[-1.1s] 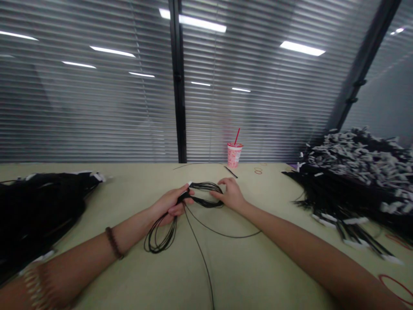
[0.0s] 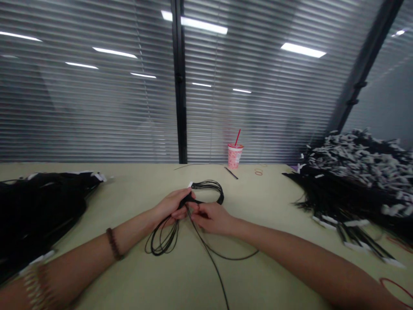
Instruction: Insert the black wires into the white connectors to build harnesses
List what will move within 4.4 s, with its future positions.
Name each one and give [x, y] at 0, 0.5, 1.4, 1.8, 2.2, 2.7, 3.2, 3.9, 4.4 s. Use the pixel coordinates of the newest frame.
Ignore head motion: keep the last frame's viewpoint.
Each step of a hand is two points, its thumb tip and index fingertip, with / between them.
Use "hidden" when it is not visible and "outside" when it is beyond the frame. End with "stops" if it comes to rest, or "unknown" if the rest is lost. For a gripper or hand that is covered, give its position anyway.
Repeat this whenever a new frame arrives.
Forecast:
right hand: [193, 218]/[197, 223] [189, 229]/[193, 223] [191, 229]/[191, 225] [192, 228]/[192, 225] [207, 191]/[202, 192] [243, 139]/[236, 143] [245, 141]/[238, 143] [203, 204]/[205, 214] [202, 207]/[205, 214]

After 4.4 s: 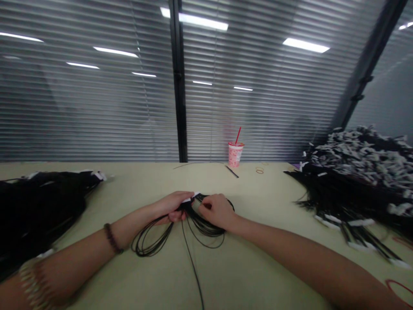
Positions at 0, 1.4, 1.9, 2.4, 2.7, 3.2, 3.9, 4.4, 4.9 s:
left hand: [195, 193]/[197, 204] [196, 193]/[196, 204] [197, 194]/[197, 205] [197, 193]/[196, 206] [198, 192]/[196, 209] [192, 188]/[196, 198] [192, 190]/[195, 195] [194, 192]/[197, 195] [196, 194]/[196, 200]
right hand: [202, 206]/[205, 213] [202, 208]/[205, 215] [202, 208]/[204, 215] [207, 203]/[211, 186] [210, 196]/[218, 194] [198, 230]/[191, 229] [200, 192]/[195, 193] [248, 141]/[245, 142] [224, 174]/[223, 178]

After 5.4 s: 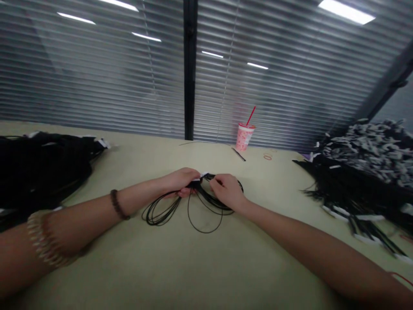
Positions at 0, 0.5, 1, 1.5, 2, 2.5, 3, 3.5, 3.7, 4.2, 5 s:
black wire harness with white connectors: [197, 187] [197, 187] [197, 187] [197, 186] [196, 187] [198, 195] [198, 200] [205, 205] stops
left hand: [203, 176]/[201, 184] [204, 178]/[201, 186] [204, 178]/[201, 186] [203, 176]/[202, 186] [203, 172]/[203, 182] [201, 174]/[207, 179] [202, 167]/[208, 179] [205, 182]/[208, 184] stops
right hand: [211, 180]/[213, 191] [211, 182]/[215, 193] [212, 184]/[216, 193] [210, 183]/[209, 189] [207, 183]/[206, 181] [206, 177]/[207, 176] [211, 171]/[212, 171] [216, 170]/[218, 173] stops

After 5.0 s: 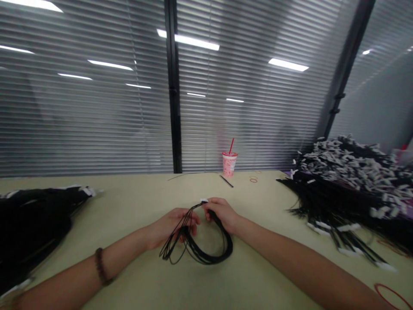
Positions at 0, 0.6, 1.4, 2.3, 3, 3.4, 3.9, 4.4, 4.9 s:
black wire harness with white connectors: [197, 246] [196, 246] [211, 229] [215, 227] [217, 212] [218, 207] [218, 207] [209, 193] [182, 194]
left hand: [196, 220]/[199, 223] [196, 220]/[199, 223] [192, 208]/[196, 215] [193, 229]/[200, 221] [199, 216]/[198, 229] [195, 206]/[199, 226] [195, 204]/[198, 228] [180, 187]/[181, 192] [144, 187]/[137, 201]
right hand: [203, 206]/[205, 209] [203, 206]/[204, 210] [223, 188]/[224, 191] [226, 186]/[229, 189] [245, 181]/[246, 183] [243, 183]/[244, 184] [243, 184]/[243, 185] [241, 183]/[242, 185] [223, 195]/[230, 200]

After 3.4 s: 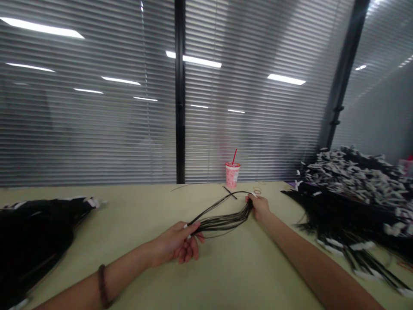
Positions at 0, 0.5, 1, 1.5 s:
black wire harness with white connectors: [223, 220] [223, 220] [213, 205] [186, 206]
left hand: [200, 219]/[204, 241] [200, 218]/[202, 244] [186, 199]/[186, 205] [150, 200]/[142, 214]
right hand: [247, 195]/[249, 196] [247, 196]/[248, 197] [245, 195]/[247, 196] [228, 208]/[235, 213]

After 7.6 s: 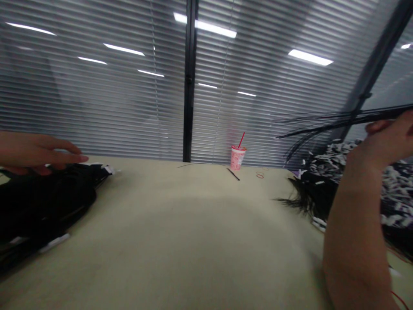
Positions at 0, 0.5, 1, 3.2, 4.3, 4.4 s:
black wire harness with white connectors: [355, 120] [294, 148] [201, 156] [190, 167] [176, 149] [170, 147]
right hand: [408, 116]/[408, 112] [291, 121]/[292, 119] [208, 141]/[211, 143] [187, 153]/[184, 155] [199, 174]/[197, 171] [200, 191]/[198, 186]

